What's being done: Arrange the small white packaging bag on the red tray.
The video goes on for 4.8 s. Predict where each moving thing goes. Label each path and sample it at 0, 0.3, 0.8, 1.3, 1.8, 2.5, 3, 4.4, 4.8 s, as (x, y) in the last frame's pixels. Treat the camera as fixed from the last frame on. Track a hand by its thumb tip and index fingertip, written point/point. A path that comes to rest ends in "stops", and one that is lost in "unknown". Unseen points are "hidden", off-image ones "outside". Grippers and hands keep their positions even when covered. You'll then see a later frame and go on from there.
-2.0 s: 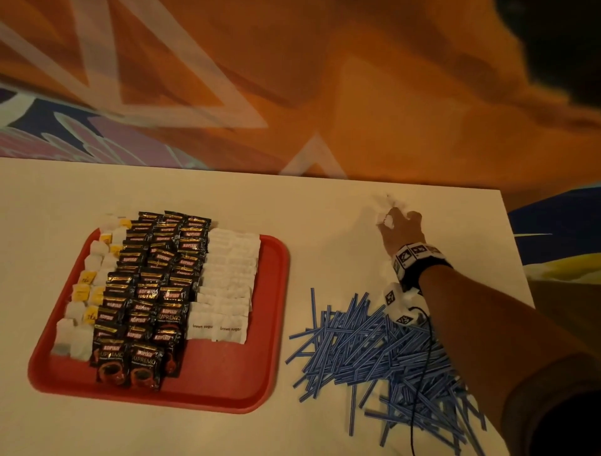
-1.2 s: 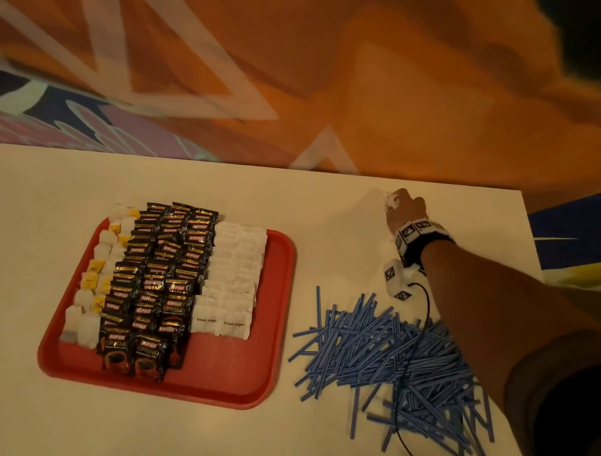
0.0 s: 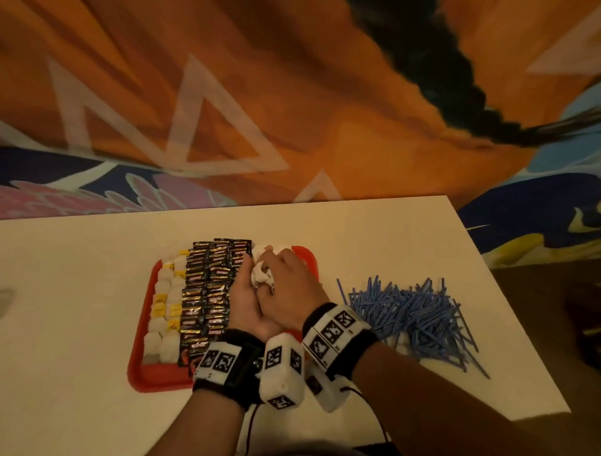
bunch of white sugar packets: (262, 275) (236, 273) (242, 275) (258, 262) (255, 301) (245, 307) (216, 347) (250, 327) (259, 315)
white sugar packet: hidden hidden hidden hidden (302, 278) (274, 286) (273, 322) hidden hidden
left hand: (249, 254)/(277, 246) (254, 265)/(265, 264) (252, 258)/(268, 255) (265, 245)/(270, 242) (264, 268)/(274, 277) (262, 286)/(263, 281) (227, 329)/(228, 340) (268, 313)/(270, 311) (272, 287)/(268, 285)
right hand: (261, 287)/(257, 260) (238, 284)/(246, 265) (234, 288)/(233, 252) (251, 261)/(274, 250) (302, 224)/(293, 253) (279, 273)/(282, 272) (279, 315)/(288, 309) (265, 285)/(272, 282) (269, 288)/(271, 284)

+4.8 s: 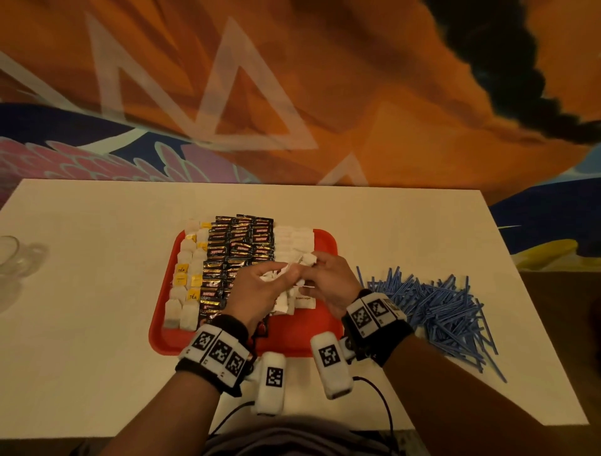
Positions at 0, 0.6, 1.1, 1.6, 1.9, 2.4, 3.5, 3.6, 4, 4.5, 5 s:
bunch of white sugar packets: (281, 293) (273, 299) (253, 313) (240, 326) (242, 325) (246, 320) (279, 286) (278, 288) (280, 300) (263, 309) (224, 335)
white sugar packet: (302, 262) (300, 280) (309, 294) (302, 307) (302, 308) hidden (306, 309) stops
white sugar packet: hidden hidden hidden hidden hidden hidden (300, 265) (299, 269) (303, 279) (293, 292) (285, 312)
left hand: (296, 268)/(292, 265) (286, 273)/(286, 272) (260, 285)/(261, 291) (247, 298)/(247, 303) (249, 297)/(249, 303) (254, 297)/(257, 299) (294, 262)/(293, 263) (292, 264)/(292, 262) (293, 265)/(293, 271) (264, 277)/(269, 286) (227, 302)/(234, 310)
right hand: (292, 269)/(293, 265) (303, 264)/(301, 271) (313, 291)/(317, 290) (310, 303)/(313, 301) (310, 301)/(319, 300) (290, 303)/(295, 299) (303, 259)/(311, 254) (298, 268)/(306, 259) (301, 262)/(302, 269) (299, 291)/(304, 289) (290, 314)/(294, 310)

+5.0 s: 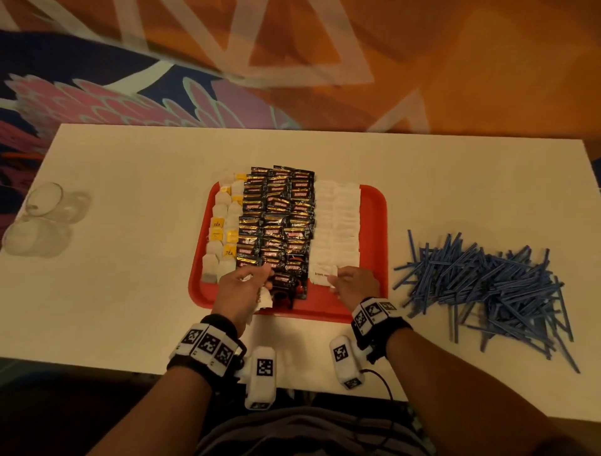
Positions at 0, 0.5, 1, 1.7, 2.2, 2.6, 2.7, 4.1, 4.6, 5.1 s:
bunch of white sugar packets: (262, 297) (257, 299) (285, 287) (326, 275) (330, 263) (322, 280) (319, 283) (272, 303) (305, 281) (320, 275)
white sugar packet: hidden hidden hidden (362, 232) (357, 240) (349, 254) (344, 258) (345, 276) (348, 281) (354, 288)
left hand: (265, 263)/(271, 271) (259, 265)/(265, 275) (286, 244)/(293, 259) (347, 245)/(348, 252) (336, 234)/(338, 236) (335, 248)/(331, 252) (332, 252)/(332, 256) (276, 268)/(281, 278) (302, 232)/(316, 256) (323, 222)/(336, 251)
right hand: (330, 277)/(334, 273) (330, 279)/(329, 278) (299, 280)/(304, 267) (350, 242)/(360, 222) (365, 231)/(362, 236) (361, 233)/(355, 245) (352, 239)/(347, 249) (340, 279)/(342, 270) (305, 272)/(313, 276) (354, 255)/(364, 246)

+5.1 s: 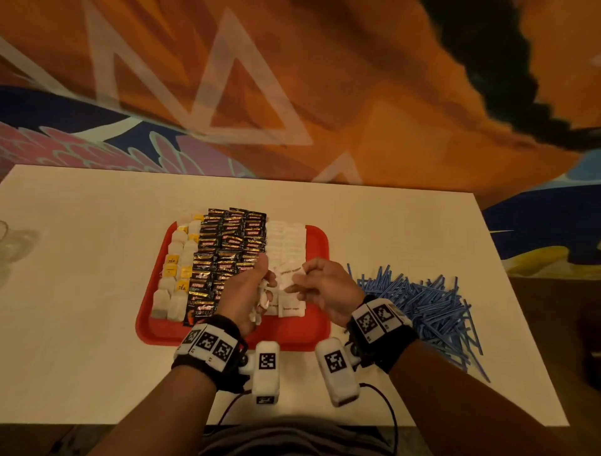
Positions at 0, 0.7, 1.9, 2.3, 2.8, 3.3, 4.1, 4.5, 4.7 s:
bunch of white sugar packets: (263, 299) (270, 299) (216, 333) (192, 345) (195, 341) (235, 320) (220, 304) (193, 311) (197, 317)
white sugar packet: (291, 275) (290, 273) (274, 314) (270, 314) stops
white sugar packet: hidden hidden hidden hidden hidden hidden (247, 279) (220, 289) (223, 294)
left hand: (265, 251)/(278, 278) (288, 274)/(288, 273) (219, 294)/(229, 309) (197, 305)/(207, 320) (197, 300)/(210, 318) (236, 278)/(248, 296) (245, 270)/(251, 274) (221, 282)/(223, 278) (222, 282)/(225, 282)
right hand: (292, 280)/(300, 272) (297, 268)/(302, 261) (279, 313)/(285, 308) (272, 313)/(280, 315) (276, 319)/(271, 309) (239, 300)/(242, 292) (253, 279)/(256, 270) (227, 285)/(231, 280) (231, 287)/(236, 287)

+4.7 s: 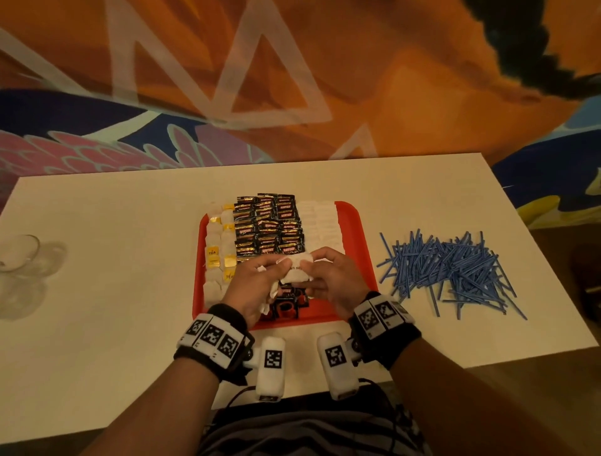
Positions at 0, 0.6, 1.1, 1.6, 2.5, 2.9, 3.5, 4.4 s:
bunch of white sugar packets: (269, 295) (299, 295) (294, 301) (281, 313) (299, 294) (299, 286) (295, 281) (294, 285)
white sugar packet: (297, 268) (325, 264) (353, 280) (341, 286) hidden hidden (349, 284) (349, 284)
white sugar packet: hidden hidden hidden hidden hidden (317, 264) (319, 258) (315, 246)
left hand: (287, 259)/(289, 259) (321, 268)/(314, 274) (305, 276)/(307, 277) (289, 289)/(290, 293) (295, 256)/(311, 272) (299, 255)/(314, 259) (318, 255)/(317, 246) (311, 251)/(307, 248)
right hand: (299, 262)/(304, 261) (326, 267)/(333, 263) (353, 283)/(355, 282) (344, 283)/(353, 277) (316, 287)/(313, 266) (323, 258)/(321, 258) (320, 248)/(323, 246) (320, 254)/(326, 246)

